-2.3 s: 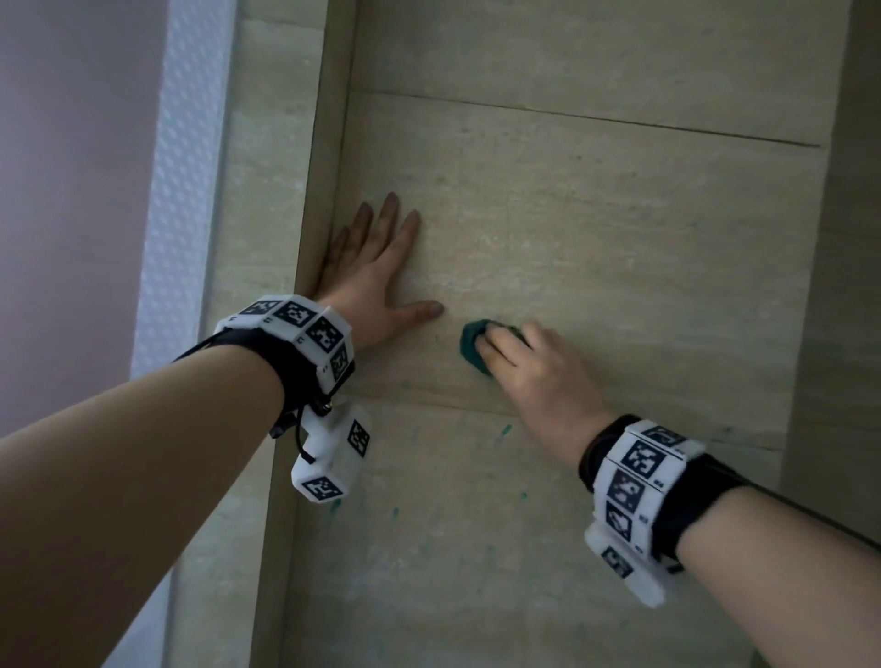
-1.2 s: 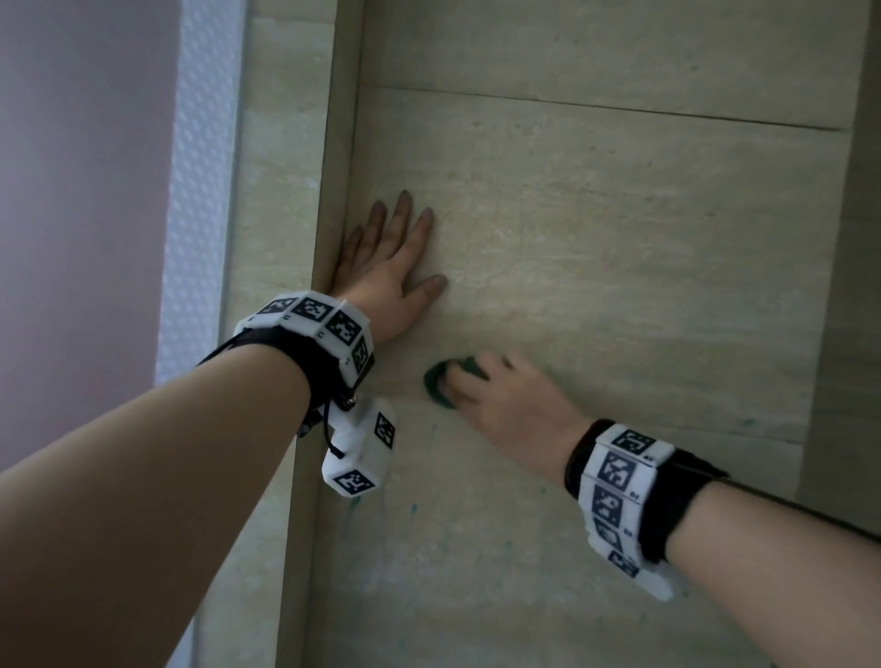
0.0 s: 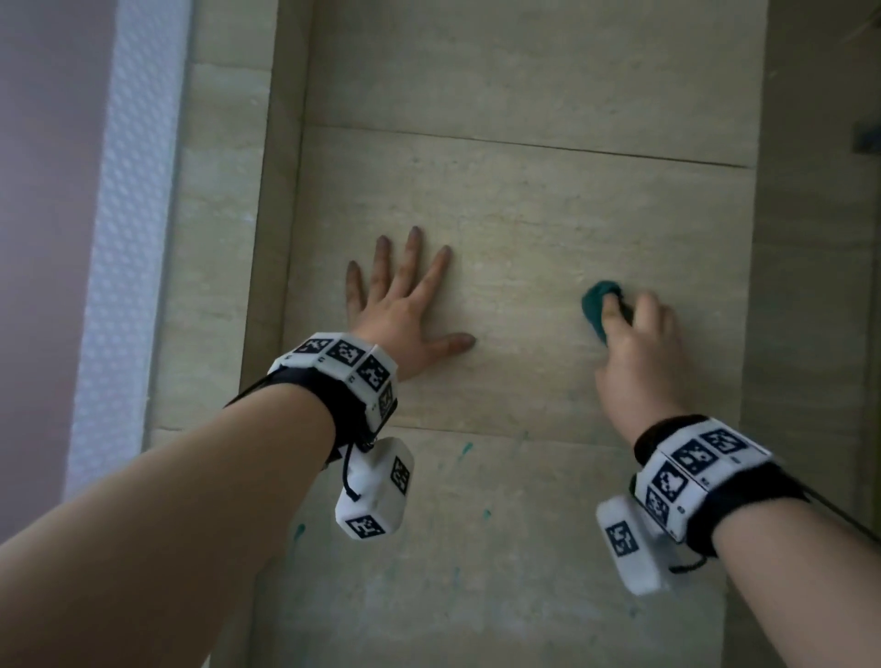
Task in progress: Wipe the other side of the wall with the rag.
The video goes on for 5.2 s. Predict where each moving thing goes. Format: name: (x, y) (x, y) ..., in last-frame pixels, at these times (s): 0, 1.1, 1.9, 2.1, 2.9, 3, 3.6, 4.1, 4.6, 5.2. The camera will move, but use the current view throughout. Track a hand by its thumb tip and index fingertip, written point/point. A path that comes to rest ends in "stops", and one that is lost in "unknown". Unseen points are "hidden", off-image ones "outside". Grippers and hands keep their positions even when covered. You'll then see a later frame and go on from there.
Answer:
teal cloth rag: (602, 307) (609, 361) (518, 435) (589, 418) (633, 387) (695, 390) (696, 426) (717, 438) (731, 469) (663, 464)
left hand: (471, 337)/(446, 246) (475, 338)/(446, 247) (477, 340)/(448, 247) (475, 337)/(446, 246) (479, 339)/(446, 246) (481, 338)/(445, 245) (484, 338)/(446, 245) (487, 337)/(445, 246) stops
right hand: (624, 360)/(613, 311) (611, 421)/(622, 362) (568, 515)/(549, 454) (595, 511)/(595, 441) (662, 471)/(649, 399) (686, 454)/(708, 390) (691, 491)/(709, 432) (709, 488)/(730, 434) (720, 512)/(746, 473) (657, 529)/(671, 473)

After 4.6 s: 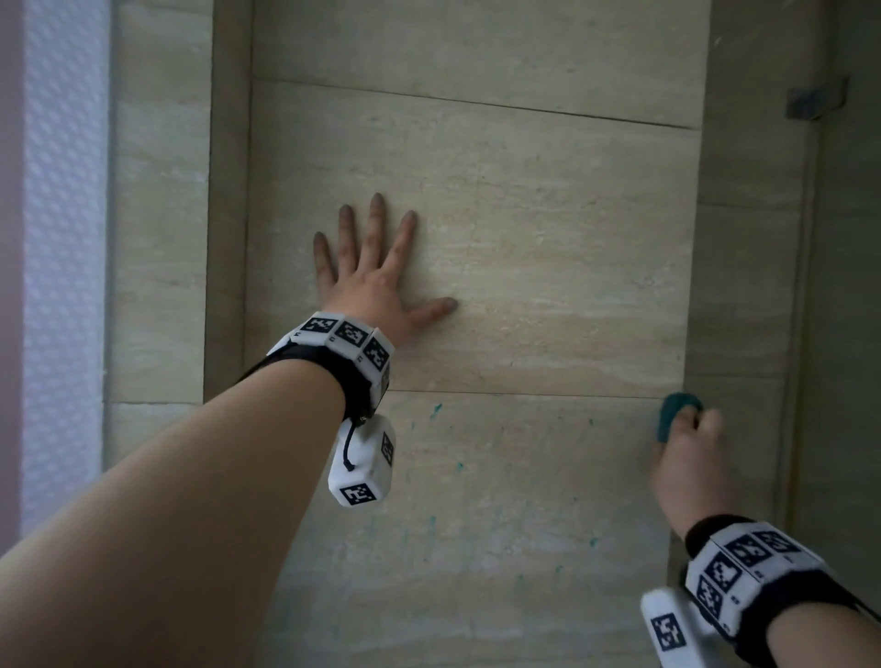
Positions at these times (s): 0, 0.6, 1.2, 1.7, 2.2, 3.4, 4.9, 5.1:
teal cloth rag: (677, 412) (619, 411) (500, 385) (495, 337) (447, 379) (448, 357) (392, 362) (322, 419)
left hand: (458, 299)/(410, 209) (460, 300)/(412, 210) (418, 296)/(406, 214) (351, 341)/(300, 258) (347, 343)/(299, 263) (349, 348)/(303, 267) (348, 348)/(310, 270) (338, 341)/(312, 271)
right hand: (668, 450)/(690, 414) (614, 469)/(626, 419) (501, 418)/(499, 368) (514, 388)/(505, 330) (487, 428)/(458, 379) (447, 420)/(450, 359) (416, 420)/(396, 367) (348, 472)/(317, 426)

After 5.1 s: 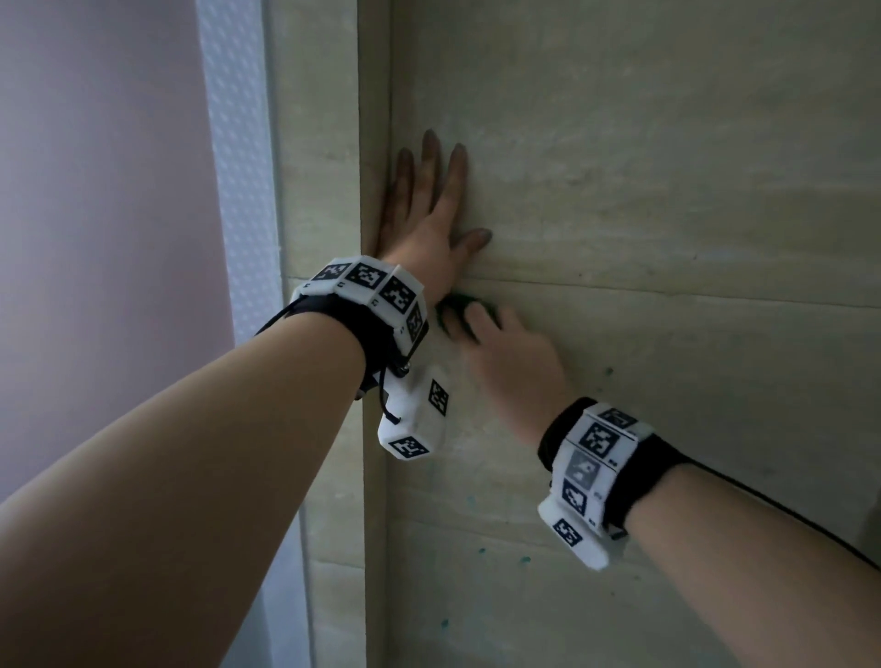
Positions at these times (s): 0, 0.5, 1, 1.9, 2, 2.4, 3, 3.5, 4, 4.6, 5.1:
teal cloth rag: (463, 311) (465, 295) (474, 335) (476, 370) (480, 414) (577, 407) (596, 409) (623, 416) (615, 435) (648, 461) (648, 439)
left hand: (483, 227)/(457, 145) (482, 233)/(458, 149) (483, 234)/(459, 151) (484, 238)/(463, 154) (486, 240)/(465, 156) (477, 253)/(465, 166) (594, 367)/(582, 375) (598, 403)/(603, 381) (597, 371)/(603, 398) (603, 395)/(606, 397) (626, 433)/(637, 419)
right hand: (487, 366)/(458, 317) (485, 339)/(462, 311) (515, 388)/(472, 352) (508, 427)/(467, 379) (517, 467)/(469, 427) (580, 394)/(553, 355) (605, 395)/(603, 361) (661, 419)/(645, 407) (689, 466)/(680, 459) (690, 417)/(639, 394) (691, 403)/(663, 386)

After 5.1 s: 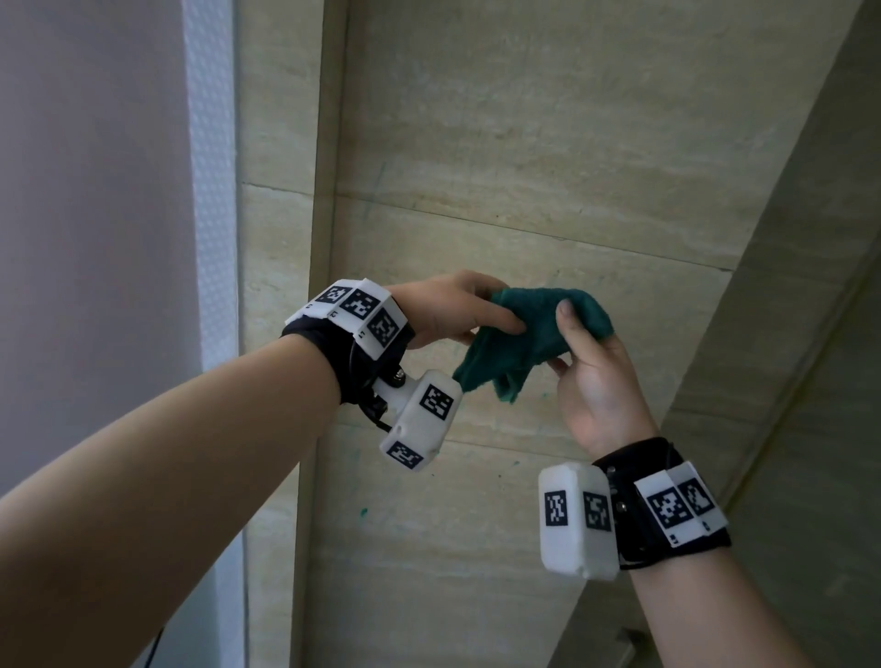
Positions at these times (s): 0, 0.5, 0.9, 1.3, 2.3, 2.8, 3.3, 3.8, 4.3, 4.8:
teal cloth rag: (531, 333) (535, 336) (536, 316) (536, 309) (532, 281) (514, 267) (462, 293) (484, 328) (497, 351) (518, 352)
left hand: (518, 328)/(526, 323) (525, 316)/(518, 317) (525, 284)/(523, 290) (517, 270)/(519, 283) (451, 252)/(432, 155) (451, 252)/(431, 156) (451, 252)/(431, 160) (451, 254)/(431, 160) (449, 254)/(431, 161) (495, 250)/(475, 167)
right hand: (560, 304)/(545, 297) (556, 333)/(571, 324) (518, 332)/(538, 295) (532, 320)/(545, 287) (532, 288)/(542, 259) (518, 277)/(521, 245) (470, 314)/(464, 287) (492, 344)/(489, 313) (499, 363)/(500, 337) (523, 363)/(516, 337)

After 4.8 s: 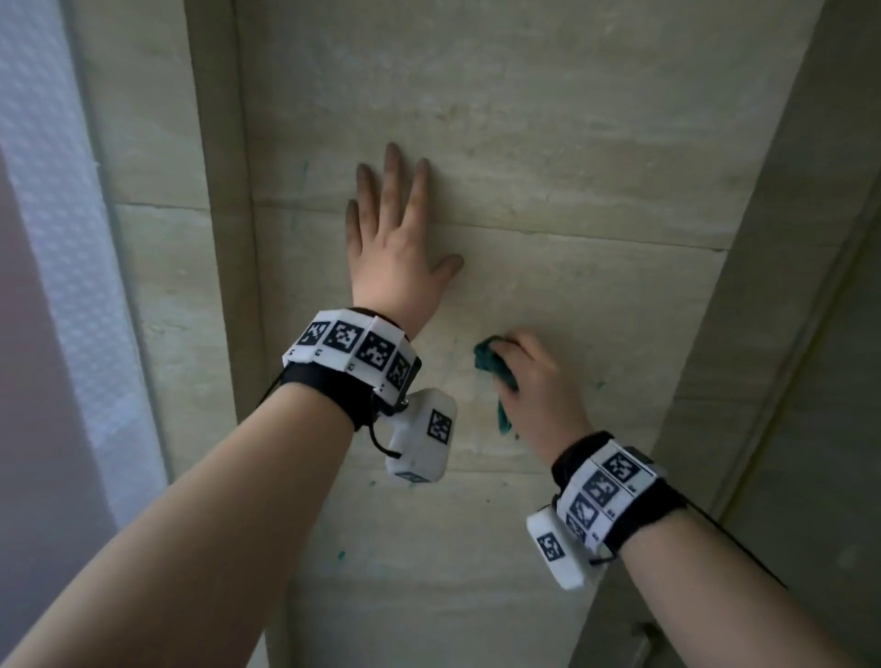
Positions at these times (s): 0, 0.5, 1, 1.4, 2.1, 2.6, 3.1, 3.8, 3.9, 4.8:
teal cloth rag: (494, 368) (510, 345) (525, 306) (584, 282) (609, 291) (630, 276) (633, 293) (591, 266) (547, 267) (677, 313)
left hand: (455, 254)/(418, 158) (484, 259)/(432, 166) (482, 266)/(431, 171) (487, 270)/(433, 173) (501, 289)/(449, 189) (502, 291)/(453, 194) (529, 298)/(486, 200) (524, 308)/(492, 211) (521, 312)/(487, 216) (564, 302)/(518, 217)
right hand: (501, 379)/(491, 350) (506, 341)/(499, 329) (523, 304)/(521, 281) (582, 277)/(582, 260) (604, 282)/(607, 267) (628, 267)/(634, 253) (628, 288)/(632, 277) (588, 259)/(585, 247) (542, 262)/(535, 254) (671, 309)/(677, 297)

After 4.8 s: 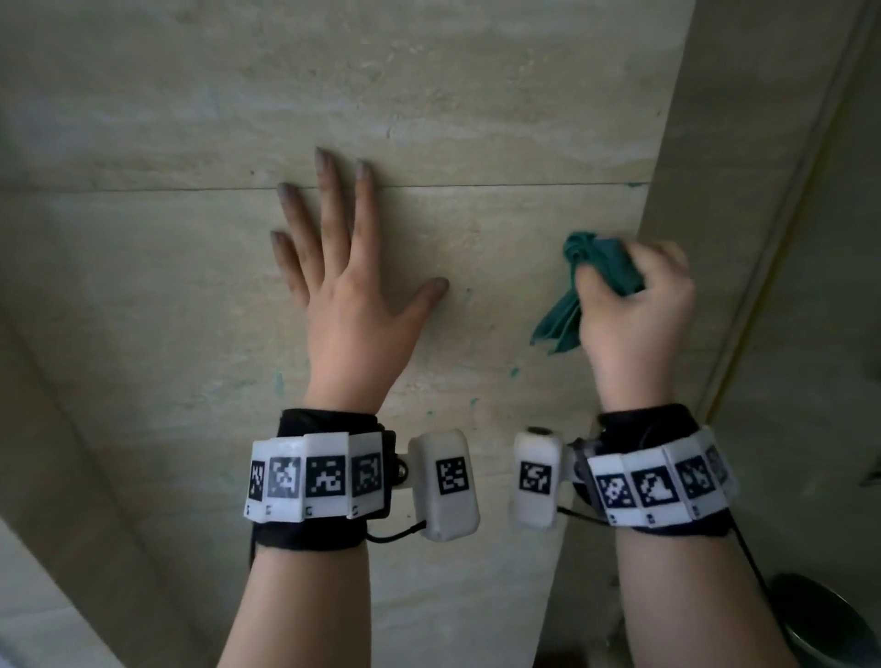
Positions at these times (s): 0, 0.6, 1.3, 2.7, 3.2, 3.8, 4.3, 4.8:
teal cloth rag: (592, 273) (625, 266) (629, 226) (460, 326) (421, 371) (387, 422) (444, 405) (468, 405)
left hand: (443, 275)/(353, 165) (441, 278)/(352, 168) (409, 280)/(343, 174) (365, 293)/(292, 210) (357, 309)/(295, 228) (346, 312)/(291, 236) (398, 318)/(345, 242) (425, 320)/(372, 243)
right hand: (583, 268)/(592, 251) (617, 252)/(626, 244) (620, 214)/(633, 192) (453, 321)/(462, 303) (412, 367)/(423, 348) (378, 422)/(376, 401) (435, 405)/(432, 381) (458, 406)/(458, 382)

